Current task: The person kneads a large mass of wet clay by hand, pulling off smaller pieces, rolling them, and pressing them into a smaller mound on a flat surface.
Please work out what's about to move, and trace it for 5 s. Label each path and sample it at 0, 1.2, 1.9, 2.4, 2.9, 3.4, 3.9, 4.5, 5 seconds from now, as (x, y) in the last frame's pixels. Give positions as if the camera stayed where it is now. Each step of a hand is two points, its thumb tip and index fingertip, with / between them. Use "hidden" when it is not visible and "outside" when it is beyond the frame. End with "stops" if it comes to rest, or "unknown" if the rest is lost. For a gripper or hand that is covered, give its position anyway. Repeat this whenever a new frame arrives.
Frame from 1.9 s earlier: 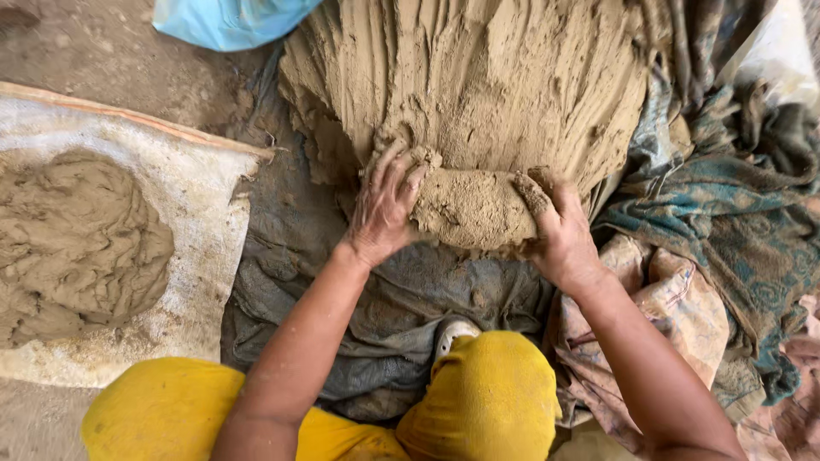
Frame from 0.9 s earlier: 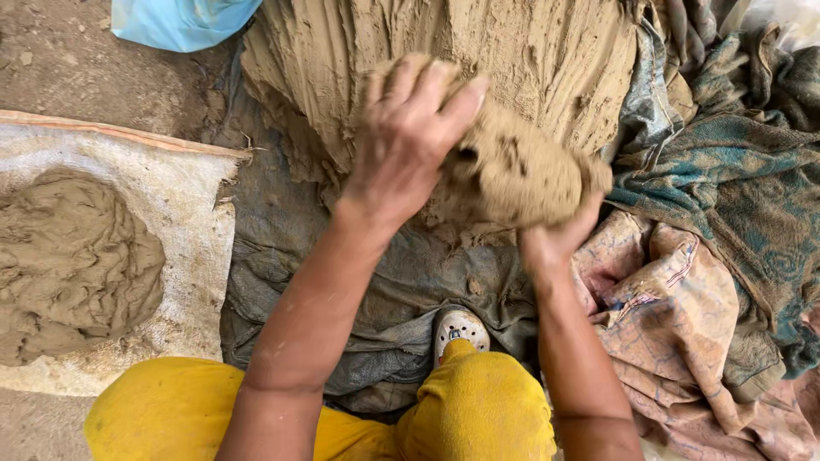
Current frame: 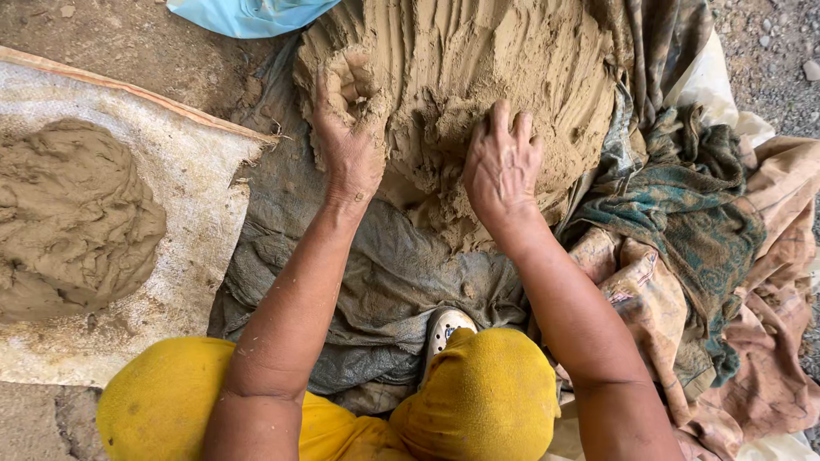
hand-sized lump of wet clay: (464, 134) (497, 137) (516, 127) (513, 171) (520, 99) (517, 149) (524, 101) (520, 112) (499, 155)
left hand: (386, 98)/(350, 62) (435, 144)/(428, 76) (458, 102)/(468, 83) (476, 205)/(471, 120) (467, 86)/(491, 58) (475, 145)/(517, 105) (505, 102)/(475, 43) (514, 199)/(458, 135) (478, 171)/(433, 136)
right hand: (490, 150)/(489, 128) (678, 246)/(732, 193) (552, 148)/(562, 115) (528, 209)/(561, 140) (548, 126)/(556, 99) (532, 181)/(536, 138) (549, 120)/(550, 99) (540, 125)/(549, 100) (542, 174)/(542, 153)

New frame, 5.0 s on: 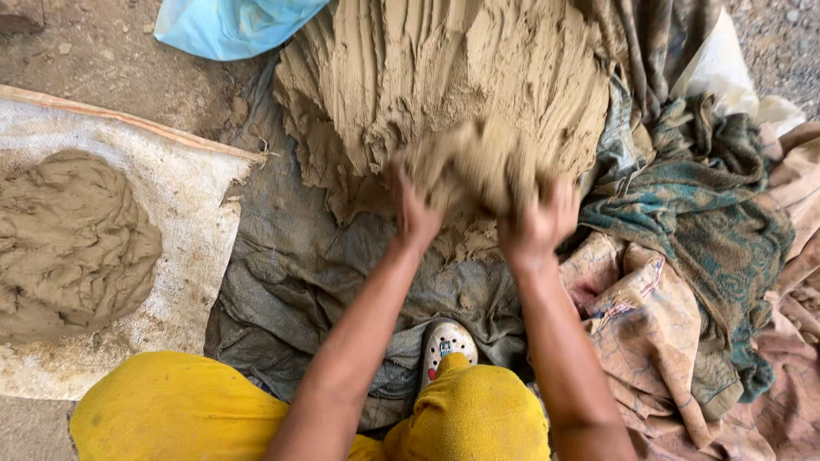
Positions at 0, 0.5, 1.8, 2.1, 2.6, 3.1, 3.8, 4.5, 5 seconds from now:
hand-sized lump of wet clay: (477, 164) (478, 141) (510, 91) (512, 92) (512, 89) (515, 83) (513, 89) stops
left hand: (460, 181)/(411, 147) (487, 177)/(539, 137) (439, 111)/(440, 63) (465, 96)/(442, 51) (439, 104)/(434, 63) (457, 109)/(437, 63) (456, 105)/(438, 60) (445, 110)/(439, 63) (450, 109)/(445, 57)
right hand: (519, 183)/(515, 161) (520, 240)/(530, 208) (539, 144)/(568, 94) (512, 194)/(539, 168) (454, 169)/(487, 151) (439, 179)/(477, 151) (450, 194)/(462, 170) (456, 207)/(440, 177) (522, 259)/(520, 244)

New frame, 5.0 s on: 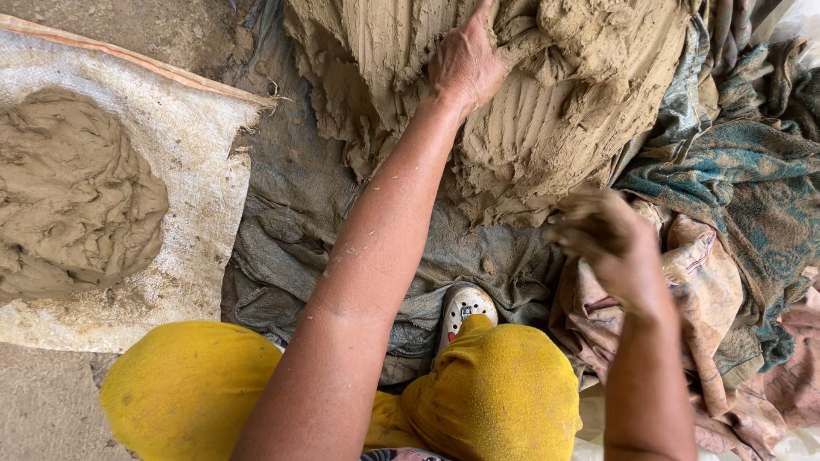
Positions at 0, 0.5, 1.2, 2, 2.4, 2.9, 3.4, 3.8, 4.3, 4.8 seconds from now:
hand-sized lump of wet clay: (570, 31) (570, 24) (547, 124) (555, 29) (530, 158) (562, 29) (559, 21) (559, 27) (578, 28) (568, 31)
left hand: (487, 49)/outside (480, 49)/outside (498, 182)/(489, 78) (494, 57)/(487, 5) (494, 208)/(503, 114) (491, 49)/(493, 9) (484, 31)/(481, 18) (469, 29)/outside (484, 54)/outside (463, 51)/(480, 7)

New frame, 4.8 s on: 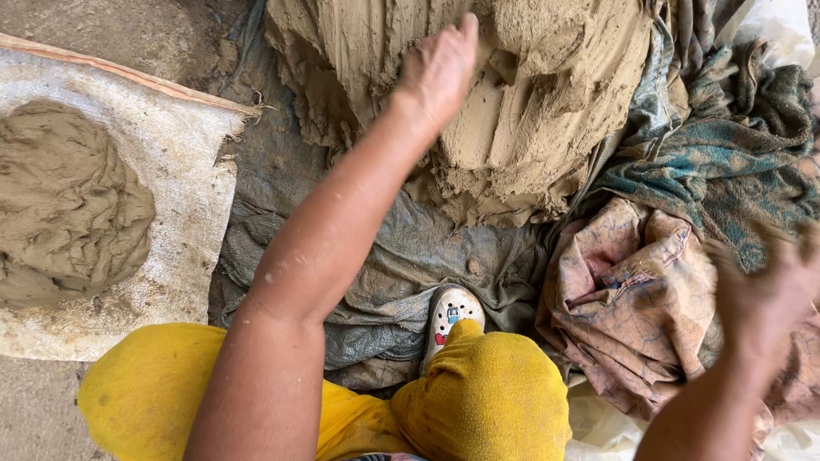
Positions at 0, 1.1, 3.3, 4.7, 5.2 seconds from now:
hand-sized lump of wet clay: (538, 38) (522, 30) (538, 30) (516, 44) (505, 34)
left hand: (439, 59)/(454, 17) (438, 97)/(432, 18) (447, 43)/(451, 37) (435, 73)/(453, 24) (437, 46)/(442, 18)
right hand: (710, 251)/(753, 232) (477, 160)/(471, 147) (763, 191)/(772, 157) (543, 97)/(581, 38) (572, 42)/(574, 27)

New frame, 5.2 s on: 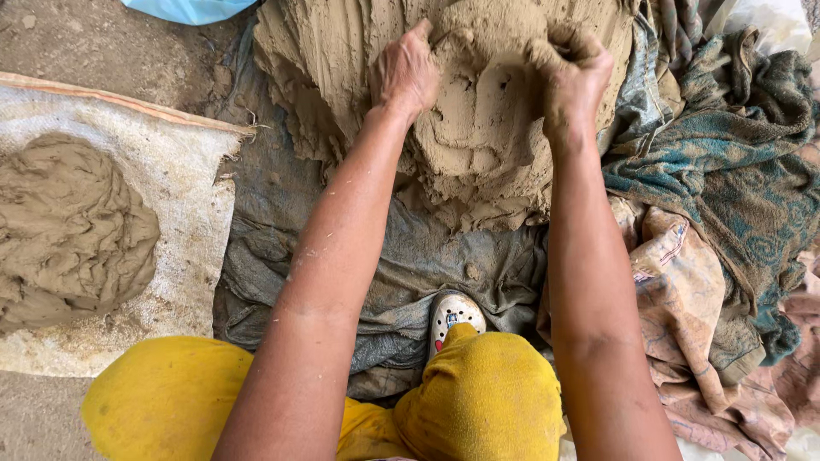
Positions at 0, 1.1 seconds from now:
right hand: (548, 37)/(550, 22) (535, 103)/(535, 53)

